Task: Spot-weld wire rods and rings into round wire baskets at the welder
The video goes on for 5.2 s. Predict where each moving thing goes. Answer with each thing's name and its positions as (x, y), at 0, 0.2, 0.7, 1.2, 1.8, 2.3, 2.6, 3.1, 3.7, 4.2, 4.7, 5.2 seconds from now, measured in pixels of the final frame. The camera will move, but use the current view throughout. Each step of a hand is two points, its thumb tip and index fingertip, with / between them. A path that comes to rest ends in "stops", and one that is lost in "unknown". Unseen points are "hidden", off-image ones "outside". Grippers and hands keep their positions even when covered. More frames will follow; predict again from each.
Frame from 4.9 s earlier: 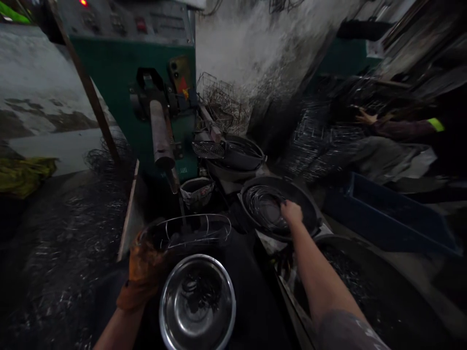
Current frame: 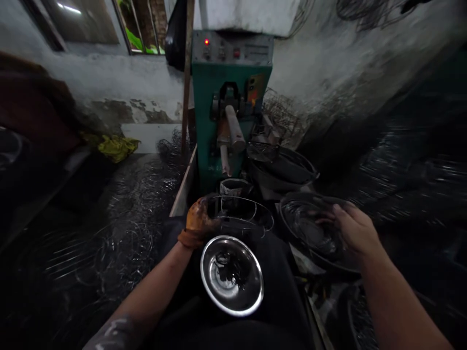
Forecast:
wire basket frame: (237, 214) (232, 213) (227, 210) (231, 210) (229, 212) (223, 207) (218, 206) (226, 202) (225, 202) (225, 201) (225, 198) (228, 194)
thin wire ring: (312, 214) (306, 206) (295, 201) (289, 204) (233, 205) (224, 200) (219, 199) (226, 196) (225, 195) (226, 194) (225, 193) (228, 187)
left hand: (221, 212)/(216, 196) (216, 211)/(210, 195) (211, 212)/(204, 195) (215, 213)/(208, 193) (220, 217)/(216, 196) unknown
right hand: (322, 202)/(319, 200) (312, 201)/(305, 188) (314, 176)/(322, 180) (301, 189)/(298, 189) (251, 215)/(245, 211) (241, 206)/(233, 205) (233, 205)/(227, 206) (236, 198)/(233, 202) (237, 197)/(232, 199) (238, 197)/(233, 198) (238, 196)/(234, 197) (238, 188)/(238, 191)

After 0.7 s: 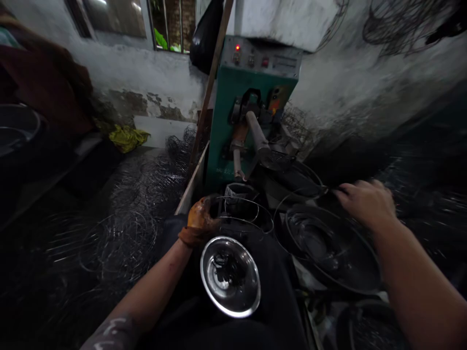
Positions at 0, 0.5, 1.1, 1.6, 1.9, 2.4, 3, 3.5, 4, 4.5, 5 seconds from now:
wire basket frame: (240, 214) (244, 214) (244, 216) (239, 211) (233, 209) (240, 205) (239, 205) (240, 204) (239, 202) (242, 198) (245, 191)
thin wire ring: (308, 214) (302, 216) (249, 210) (240, 204) (234, 202) (241, 200) (240, 198) (241, 198) (239, 197) (243, 191) (246, 185)
left hand: (224, 214)/(218, 196) (228, 215)/(222, 195) (233, 219)/(230, 198) unknown
right hand: (331, 191)/(339, 196) (317, 203)/(313, 202) (267, 222)/(260, 217) (258, 212)/(249, 210) (250, 209)/(242, 210) (252, 203)/(248, 206) (252, 202)/(246, 204) (253, 202)/(247, 203) (252, 201)/(248, 202) (253, 193)/(252, 196) (255, 186)/(254, 188)

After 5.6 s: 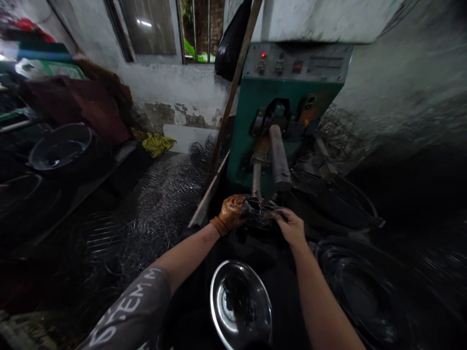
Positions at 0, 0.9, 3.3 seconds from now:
left hand: (250, 219)/(248, 209) (250, 218)/(248, 210) (236, 216)/(237, 204)
right hand: (272, 212)/(272, 213) (272, 212)/(272, 213) (278, 221)/(273, 219)

